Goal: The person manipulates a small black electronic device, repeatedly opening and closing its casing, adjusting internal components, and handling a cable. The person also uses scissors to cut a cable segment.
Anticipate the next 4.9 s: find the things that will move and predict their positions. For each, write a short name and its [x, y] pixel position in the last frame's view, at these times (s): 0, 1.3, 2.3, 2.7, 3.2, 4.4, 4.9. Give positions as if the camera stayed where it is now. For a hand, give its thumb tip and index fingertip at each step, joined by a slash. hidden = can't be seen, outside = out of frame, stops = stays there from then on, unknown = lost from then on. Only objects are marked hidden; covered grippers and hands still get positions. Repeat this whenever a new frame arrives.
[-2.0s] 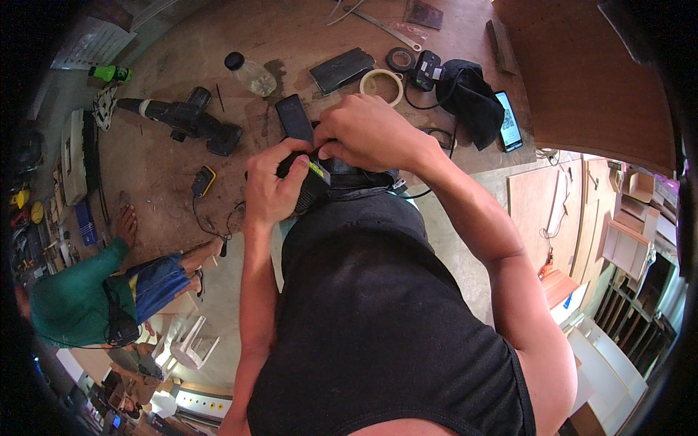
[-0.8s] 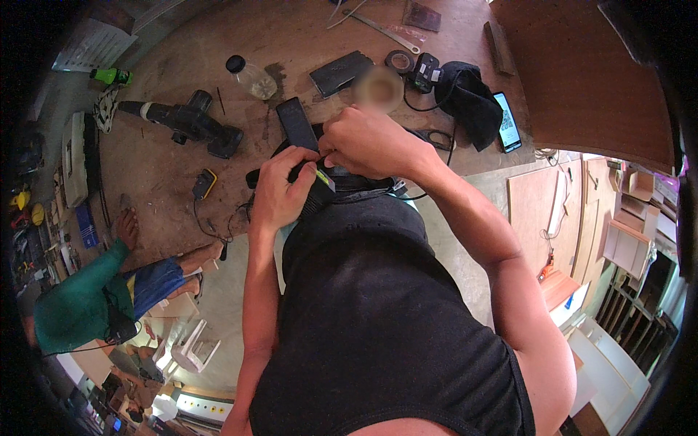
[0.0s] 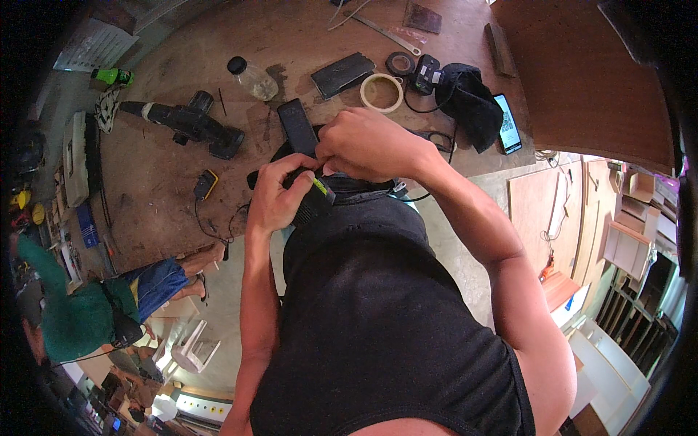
small black device with yellow-green label: [313, 193] [315, 189] [298, 191] [325, 183] [330, 182] [327, 201] [305, 183]
black USB cable: [452, 150] [452, 150] [376, 123] [417, 173] [425, 176] [391, 177] [399, 167]
left hand: [310, 172]/[314, 167] [315, 168]/[315, 160] [308, 165]/[306, 159] [322, 164]/[323, 156] [323, 166]/[325, 158] [324, 171]/[323, 164] [331, 169]/[325, 164]
right hand: [331, 169]/[329, 159] [330, 167]/[330, 158] [388, 125]/[393, 114] [367, 122]/[353, 111] [385, 123]/[374, 130] [399, 200]/[408, 180] [405, 184]/[418, 160]

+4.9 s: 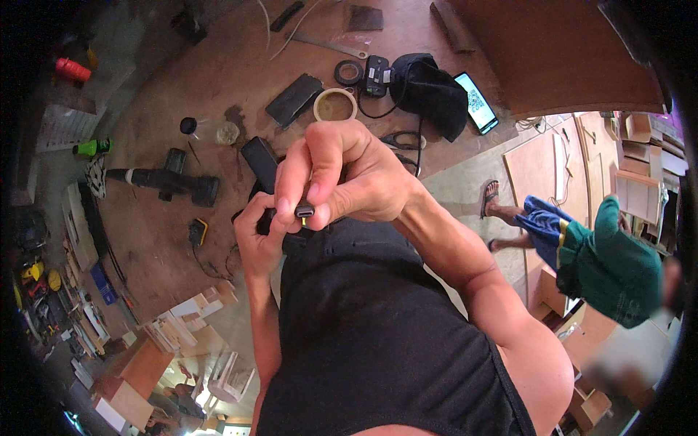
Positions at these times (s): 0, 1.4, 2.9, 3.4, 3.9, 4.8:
small black device with yellow-green label: [268, 223] [266, 249] [277, 218] [287, 191] stops
black USB cable: [305, 211] [316, 189] [375, 198] [356, 229] [356, 220] [339, 159]
left hand: [287, 205]/[284, 200] [246, 248]/[258, 223] [286, 266]/[265, 178] [300, 225]/[252, 171] [258, 198]/[267, 184] [258, 194]/[267, 197]
right hand: [316, 226]/[324, 199] [342, 338]/[336, 334] [286, 252]/[287, 184] [308, 201]/[297, 158] [299, 161]/[292, 180] [292, 159]/[284, 186]

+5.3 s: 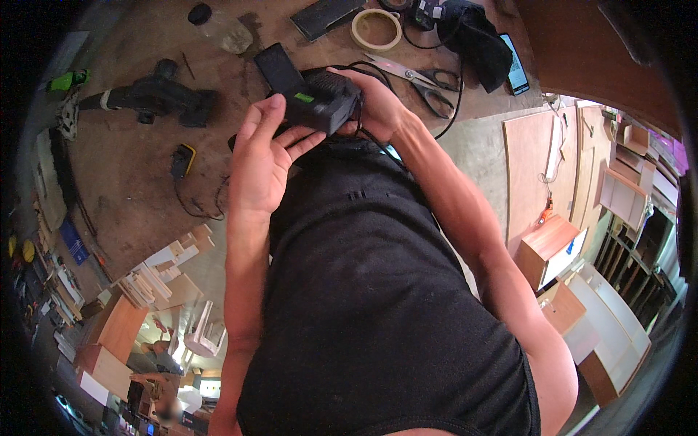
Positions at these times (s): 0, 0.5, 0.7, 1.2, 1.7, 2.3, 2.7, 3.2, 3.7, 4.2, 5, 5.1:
small black device with yellow-green label: [322, 102] [289, 114] [291, 120] [293, 118] [296, 116] [298, 118] [287, 144] [302, 119] [290, 128] [291, 125] stops
black USB cable: [384, 76] [387, 74] [388, 73] [386, 70] [385, 70] [387, 73] [395, 84] [394, 76] [397, 84] stops
left hand: [272, 99]/[291, 99] [265, 110]/[293, 99] [258, 108]/[286, 95] [249, 107]/[276, 87] [251, 108]/[275, 90] [263, 110]/[293, 96] [251, 115]/[296, 82] [266, 115]/[283, 85] [299, 161]/[293, 80] [267, 154]/[297, 110] [281, 160]/[272, 87] [283, 159]/[280, 90]
right hand: [328, 73]/[316, 94] [320, 96]/[309, 84] [311, 127]/[308, 85] [318, 146]/[299, 76] [320, 141]/[305, 80] [314, 126]/[310, 82] [317, 181]/[286, 95] [313, 164]/[300, 74] [306, 173]/[300, 85] [294, 180]/[298, 79] [309, 178]/[299, 78] [317, 173]/[305, 81]

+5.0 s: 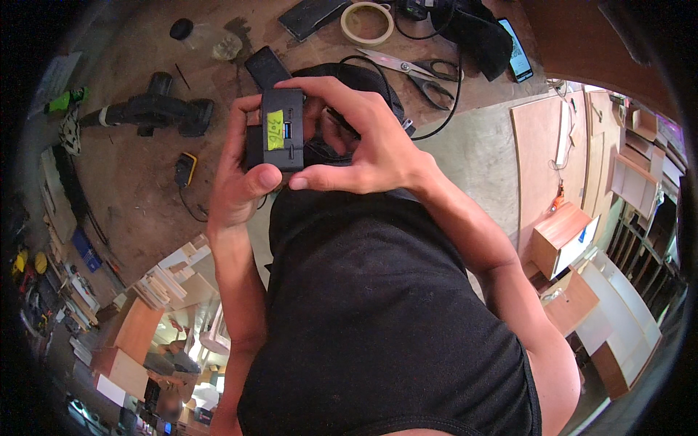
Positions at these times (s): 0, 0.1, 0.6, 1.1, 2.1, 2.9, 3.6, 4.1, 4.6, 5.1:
small black device with yellow-green label: [279, 130] [279, 131] [288, 136] [288, 126] [283, 123] [288, 139] [281, 120] [293, 121] [280, 135] [278, 129]
black USB cable: [384, 78] [382, 79] [379, 76] [380, 74] [415, 63] [372, 60] [377, 65] [374, 67] [459, 130] [473, 129]
tiny memory card: hidden hidden hidden hidden [326, 97] [365, 106] [327, 136] hidden hidden hidden
left hand: [268, 172]/[262, 94] [270, 171]/[269, 96] [307, 181]/[290, 94] [295, 159]/[292, 91] [225, 114]/[289, 106] [242, 182]/[297, 94] [234, 149]/[281, 94] [289, 143]/[286, 95] [267, 154]/[270, 105] [252, 125]/[278, 97]
right hand: [299, 186]/[281, 86] [307, 181]/[288, 88] [317, 165]/[322, 119] [310, 157]/[321, 110] [336, 90]/[334, 102] [368, 101]/[353, 99] [337, 142]/[328, 128] [327, 143]/[319, 132] [314, 163]/[310, 151] [305, 145]/[299, 135]

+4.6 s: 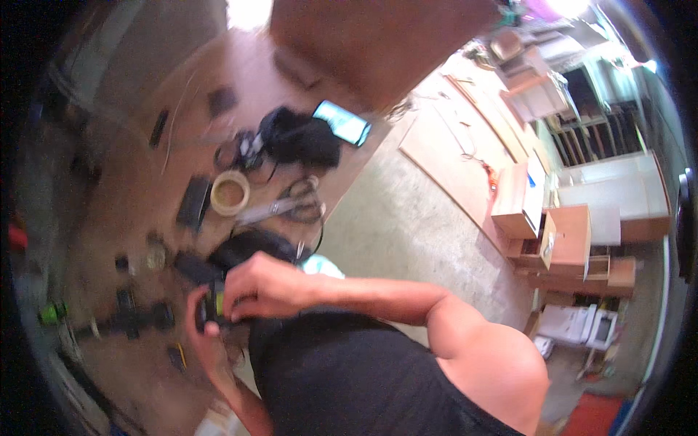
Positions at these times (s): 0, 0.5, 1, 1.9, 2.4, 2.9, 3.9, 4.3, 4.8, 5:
small black device with yellow-green label: [215, 306] [213, 301] [217, 300] [219, 302] [219, 299] [235, 275] [228, 265] [244, 259] [235, 291] [231, 308]
black USB cable: [316, 242] [335, 228] [333, 230] [330, 233] [330, 232] [286, 241] [307, 284] [318, 262] [295, 290] [270, 243]
left hand: [212, 322]/[204, 284] [196, 306]/[207, 275] [200, 319]/[206, 276] [197, 322]/[208, 276] [199, 315]/[211, 277] [243, 276]/[235, 260] [239, 273]/[216, 240] [264, 280]/[205, 271] [263, 302]/[207, 291] [256, 316]/[202, 305]
right hand: [239, 316]/[233, 310] [231, 307]/[224, 303] [236, 317]/[216, 273] [237, 323]/[212, 288] [233, 316]/[214, 285] [248, 293]/[232, 262] [234, 270]/[228, 253] [247, 232]/[236, 228] [240, 282]/[221, 258] [241, 301]/[220, 273]

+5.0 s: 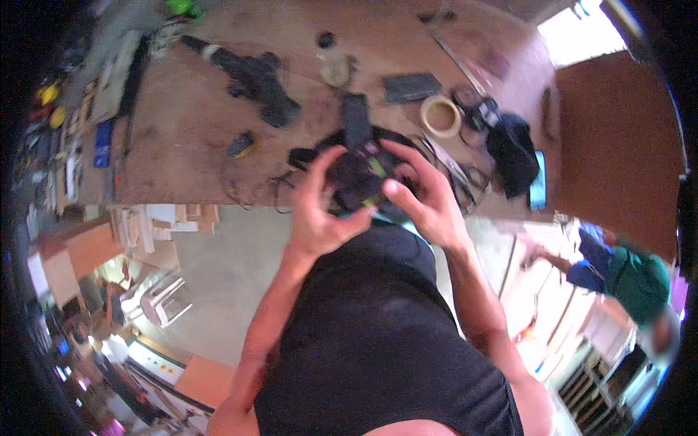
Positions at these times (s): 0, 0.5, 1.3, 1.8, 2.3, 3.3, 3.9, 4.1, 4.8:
small black device with yellow-green label: [363, 177] [354, 160] [347, 155] [354, 162] [378, 173] [357, 161] [374, 152] [366, 147] [377, 153]
black USB cable: [458, 180] [442, 153] [422, 136] [444, 138] [456, 144] [485, 153] [489, 195] [480, 197] [478, 188]
left hand: [371, 205]/[342, 146] [366, 188]/[338, 137] [327, 151]/[330, 141] [323, 152]/[340, 138] [355, 166]/[360, 152] [340, 155]/[359, 153] [354, 139]/[377, 146] [354, 137]/[370, 139] [367, 145]/[381, 140]
right hand: [386, 183]/[388, 146] [413, 191]/[400, 170] [458, 156]/[449, 126] [414, 177]/[405, 160] [439, 187]/[428, 168] [431, 180]/[432, 163] [433, 163]/[443, 164] [424, 156]/[437, 160] [431, 160]/[426, 156]

